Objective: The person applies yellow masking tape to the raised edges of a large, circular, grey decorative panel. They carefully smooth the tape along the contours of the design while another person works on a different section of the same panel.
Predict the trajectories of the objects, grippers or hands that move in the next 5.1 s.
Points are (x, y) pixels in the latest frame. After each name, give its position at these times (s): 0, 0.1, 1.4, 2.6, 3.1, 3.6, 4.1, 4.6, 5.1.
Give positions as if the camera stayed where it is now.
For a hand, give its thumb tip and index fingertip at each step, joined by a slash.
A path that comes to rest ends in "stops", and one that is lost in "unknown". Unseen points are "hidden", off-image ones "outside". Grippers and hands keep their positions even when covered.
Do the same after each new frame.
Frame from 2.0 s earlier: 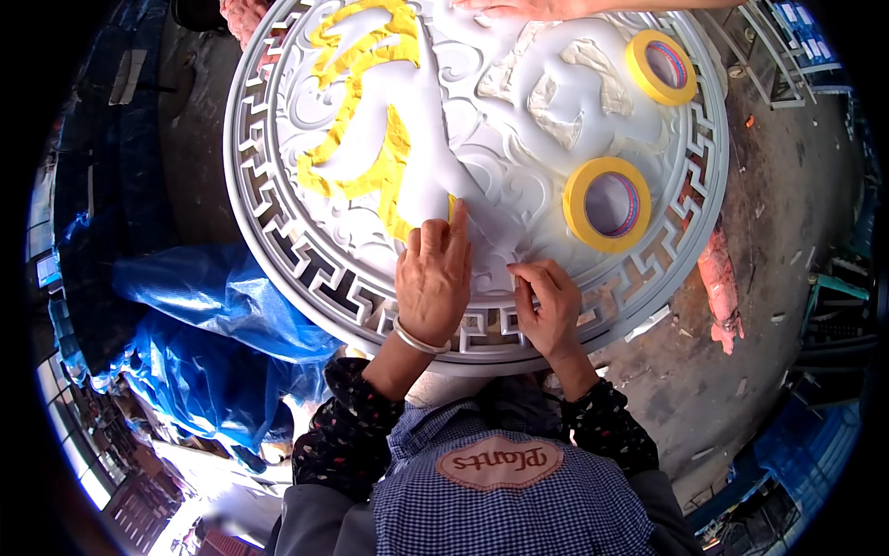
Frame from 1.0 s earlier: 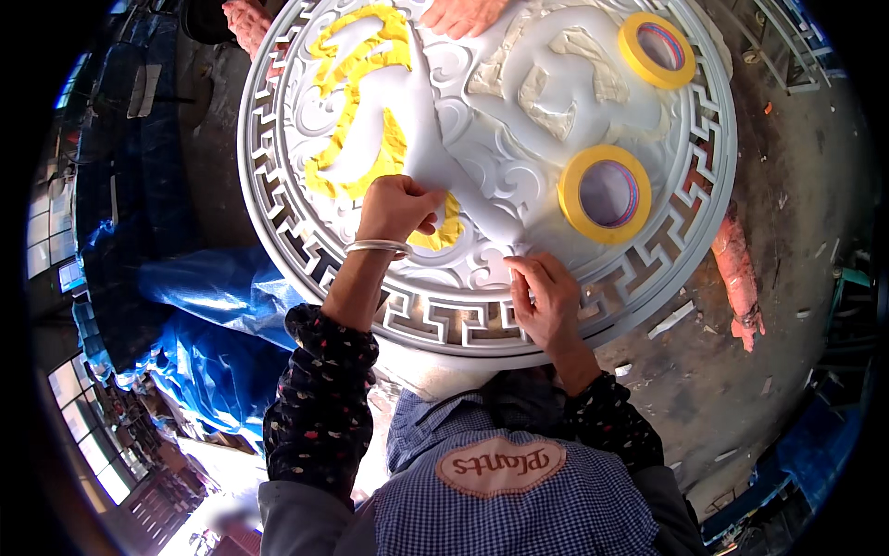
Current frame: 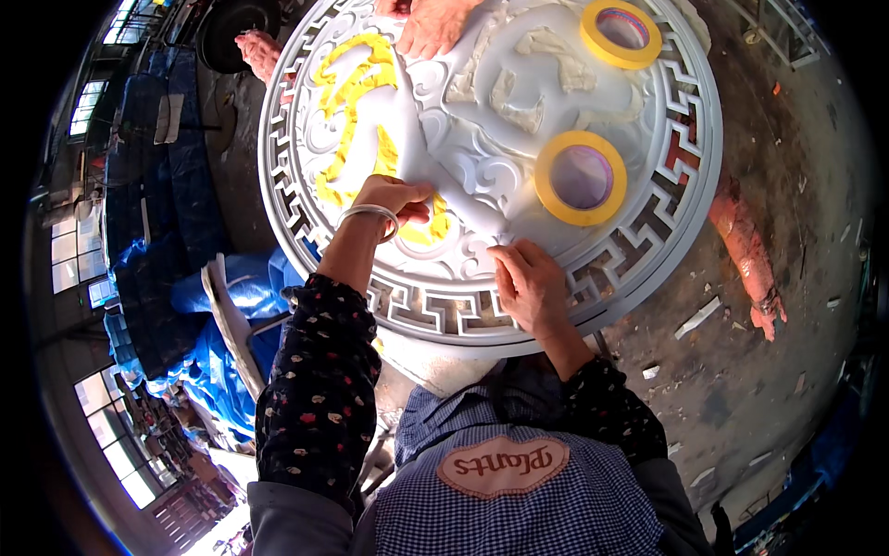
left hand: (431, 189)/(423, 198) (434, 190)/(424, 198) (442, 190)/(428, 198) (450, 291)/(446, 263) (454, 290)/(452, 263) stops
right hand: (499, 264)/(494, 253) (499, 265)/(495, 254) (503, 265)/(497, 253) (488, 224)/(451, 198) (483, 222)/(448, 194) (485, 223)/(449, 195) (469, 200)/(469, 188) (460, 189)/(476, 189) (462, 185)/(481, 184)

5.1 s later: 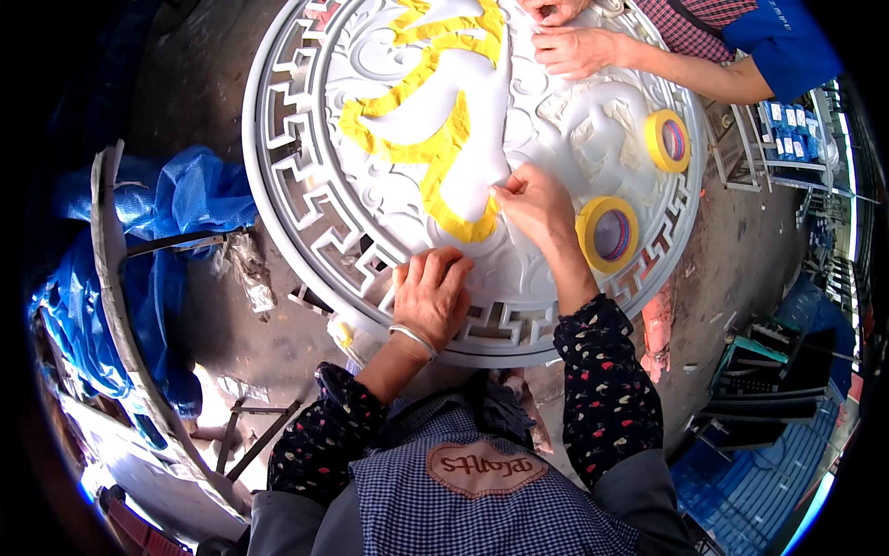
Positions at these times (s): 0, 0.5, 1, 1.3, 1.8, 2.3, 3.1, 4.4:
yellow masking tape roll: (608, 234) (608, 234) (608, 234) (608, 234) (609, 232) (578, 312) (583, 348) (576, 307)
left hand: (457, 286)/(471, 262) (456, 285)/(469, 262) (455, 286)/(468, 261) (447, 280)/(462, 258) (401, 331)/(408, 317) (473, 353)/(478, 318) (507, 368)/(525, 370) (475, 214)/(472, 213)
right hand: (495, 190)/(508, 196) (495, 186)/(507, 193) (521, 174)/(517, 179) (574, 268)/(574, 259) (596, 280)/(608, 251) (542, 337)/(558, 323) (534, 356)/(564, 330) (511, 318)/(517, 269)

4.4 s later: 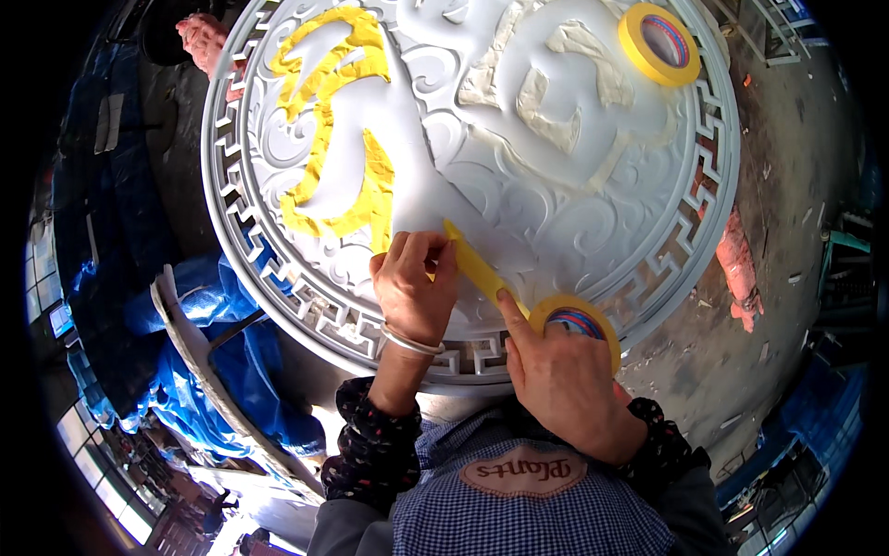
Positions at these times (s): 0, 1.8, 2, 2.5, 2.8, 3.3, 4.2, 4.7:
left hand: (448, 245)/(441, 247) (450, 243)/(435, 244) (450, 244)/(437, 243) (450, 243)/(437, 244) (449, 242)/(431, 244) (427, 253)/(428, 235) (461, 298)/(464, 247) (479, 335)/(486, 294)

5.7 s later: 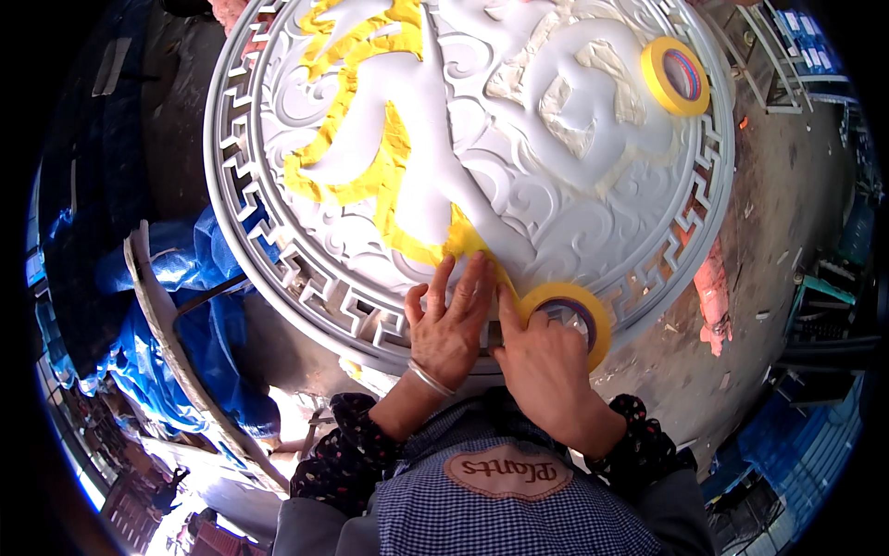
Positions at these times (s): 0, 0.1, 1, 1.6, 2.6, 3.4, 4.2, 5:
yellow masking tape roll: (563, 327) (549, 327) (533, 340) (533, 340) (533, 340) (542, 340) (543, 341) (548, 333)
left hand: (475, 315)/(488, 273) (476, 312)/(488, 270) (449, 236)/(448, 226) (450, 238)/(446, 233) (424, 301)/(423, 292) (421, 326)/(426, 288) (443, 259)/(441, 247) (481, 242)/(468, 235)
right hand: (502, 350)/(510, 292) (501, 363)/(508, 301) (475, 233)/(476, 229) (471, 226)/(470, 220) (468, 217)/(473, 213) (526, 328)/(519, 315) (506, 318)/(525, 300) (494, 259)/(500, 258)

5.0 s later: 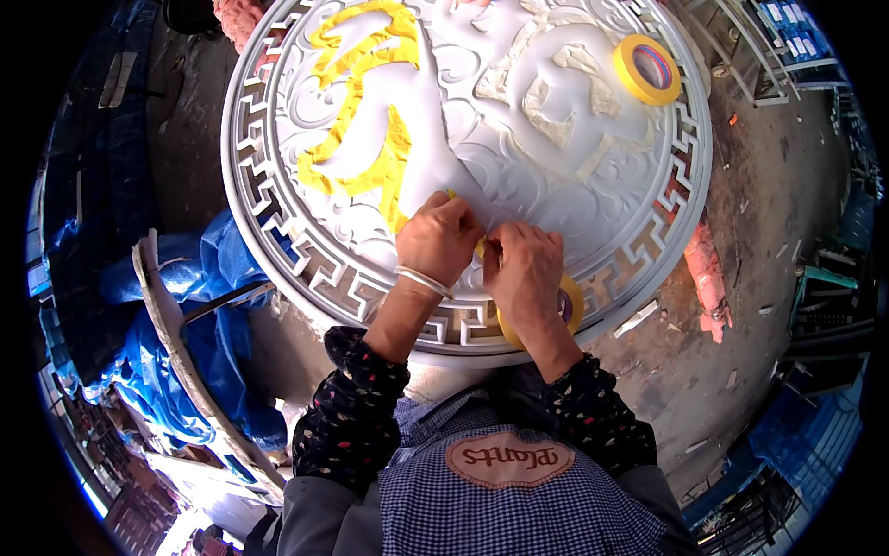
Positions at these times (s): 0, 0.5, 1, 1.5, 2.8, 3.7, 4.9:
yellow masking tape roll: (542, 309) (542, 309) (542, 315) (538, 313) (547, 302) (596, 288) (598, 312)
left hand: (476, 230)/(464, 224) (476, 230)/(463, 224) (456, 256)/(473, 226) (485, 298)/(496, 270) (470, 293)/(464, 284) (478, 277)/(470, 253) (469, 247)/(460, 252)
right hand: (489, 245)/(494, 243) (475, 306)/(473, 296) (508, 310)/(520, 307) (510, 308)/(519, 304) (509, 335)/(519, 274) (558, 301)/(557, 272) (555, 330)/(532, 285)

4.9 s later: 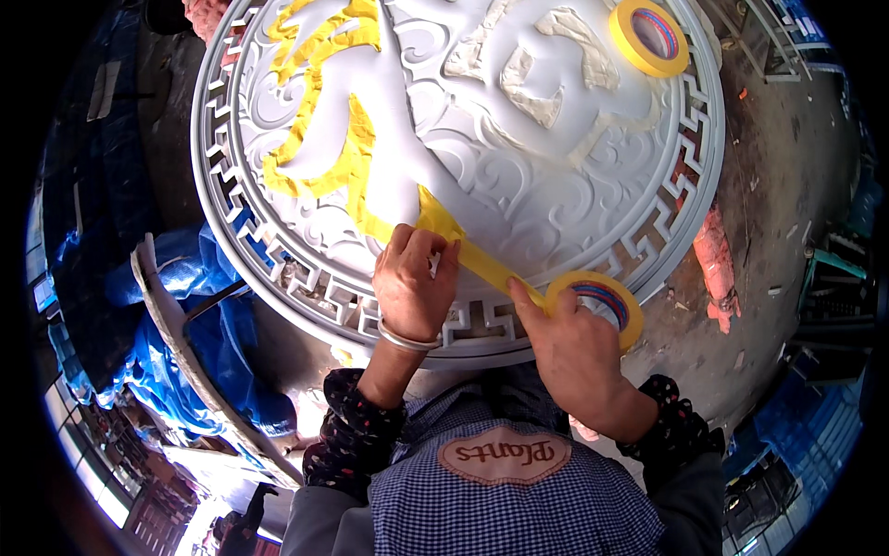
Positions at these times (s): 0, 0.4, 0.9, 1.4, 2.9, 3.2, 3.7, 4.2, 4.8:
yellow masking tape roll: (593, 313) (592, 313) (592, 313) (592, 314) (563, 317) (558, 325) (563, 323) (562, 324) (630, 419)
left hand: (450, 243)/(439, 249) (455, 242)/(442, 248) (456, 240)/(441, 248) (456, 236)/(433, 244) (469, 277)/(474, 238) (460, 267)/(470, 236) (472, 242)/(465, 231) (467, 235)/(460, 225) (436, 211)/(424, 202)
right hand: (545, 332)/(520, 284) (544, 328)/(514, 278) (544, 326)/(516, 276) (541, 321)/(518, 277) (507, 324)/(531, 274) (503, 293)/(529, 265) (493, 249)/(503, 247) (490, 260)/(488, 251) (689, 414)/(685, 392)

